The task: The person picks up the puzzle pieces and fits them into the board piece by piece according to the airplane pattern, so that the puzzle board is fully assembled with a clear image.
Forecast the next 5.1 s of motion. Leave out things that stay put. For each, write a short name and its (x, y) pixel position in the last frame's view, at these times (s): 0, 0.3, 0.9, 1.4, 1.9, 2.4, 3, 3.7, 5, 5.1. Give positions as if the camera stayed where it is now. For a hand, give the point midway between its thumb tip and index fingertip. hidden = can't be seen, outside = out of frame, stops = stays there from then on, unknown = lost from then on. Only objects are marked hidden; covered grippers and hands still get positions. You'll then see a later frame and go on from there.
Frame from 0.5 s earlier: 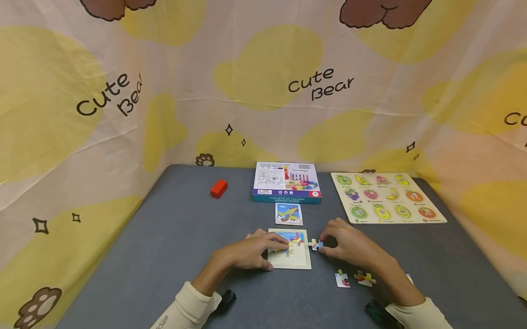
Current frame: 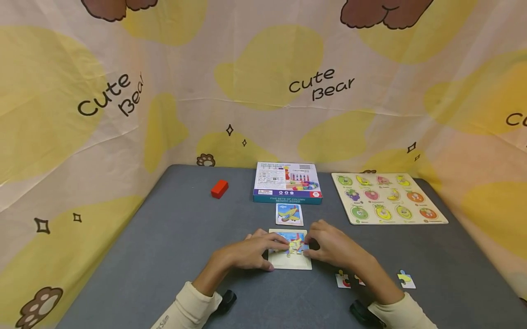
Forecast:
white corner jigsaw piece with red patch: (343, 281) (343, 281) (343, 281) (343, 281) (343, 281) (343, 281) (343, 281) (342, 279) (321, 269) (316, 266)
right hand: (302, 251) (299, 251) (295, 251) (297, 249) (298, 247) (307, 255) (334, 278) (341, 285) (321, 273) (317, 272)

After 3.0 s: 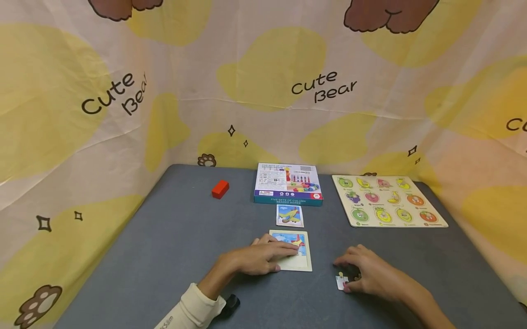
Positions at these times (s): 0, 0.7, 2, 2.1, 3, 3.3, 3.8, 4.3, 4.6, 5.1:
white corner jigsaw piece with red patch: (343, 282) (343, 281) (322, 270) (317, 268) (283, 261) (279, 260) stops
left hand: (287, 260) (286, 260) (273, 258) stops
right hand: (335, 280) (342, 286) (321, 275) (317, 273) (285, 263) (280, 263) (277, 262) stops

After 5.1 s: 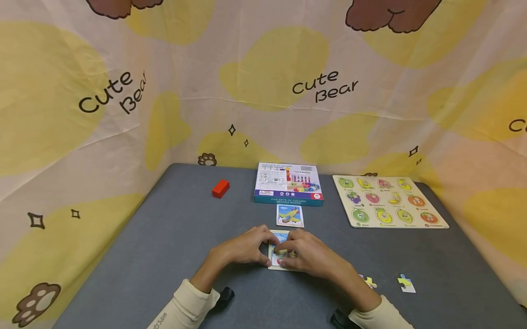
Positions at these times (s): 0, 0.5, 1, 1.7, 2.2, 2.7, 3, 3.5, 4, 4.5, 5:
white, yellow and red jigsaw piece: (369, 281) (369, 281) (369, 281) (369, 281) (369, 281) (365, 282) (365, 282) (365, 281) (355, 276) (330, 264) (308, 259)
right hand: (275, 260) (274, 260) (278, 258) (317, 264) (348, 274) (366, 286) (367, 287) (368, 288) (355, 283) (332, 269) (309, 262)

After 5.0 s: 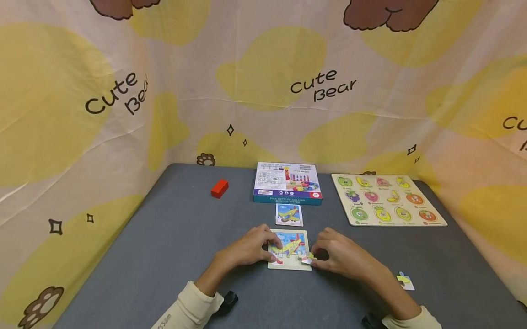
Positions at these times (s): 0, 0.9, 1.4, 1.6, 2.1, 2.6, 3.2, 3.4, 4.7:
white, yellow and red jigsaw piece: (307, 259) (291, 259) stops
right hand: (309, 262) (291, 262) (288, 262) (288, 262) (284, 262) (290, 260) (298, 257) (313, 257) (386, 273)

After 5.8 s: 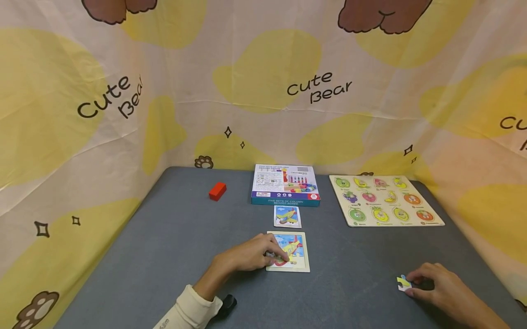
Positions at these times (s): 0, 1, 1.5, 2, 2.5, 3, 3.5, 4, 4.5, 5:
white corner jigsaw piece with yellow stripe and blue tab: (404, 283) (400, 280) (377, 272) (345, 266) (318, 262) (303, 261) (299, 261) stops
right hand: (405, 287) (403, 287) (377, 278) (344, 272) (316, 267) (302, 266) (300, 264) (295, 261) stops

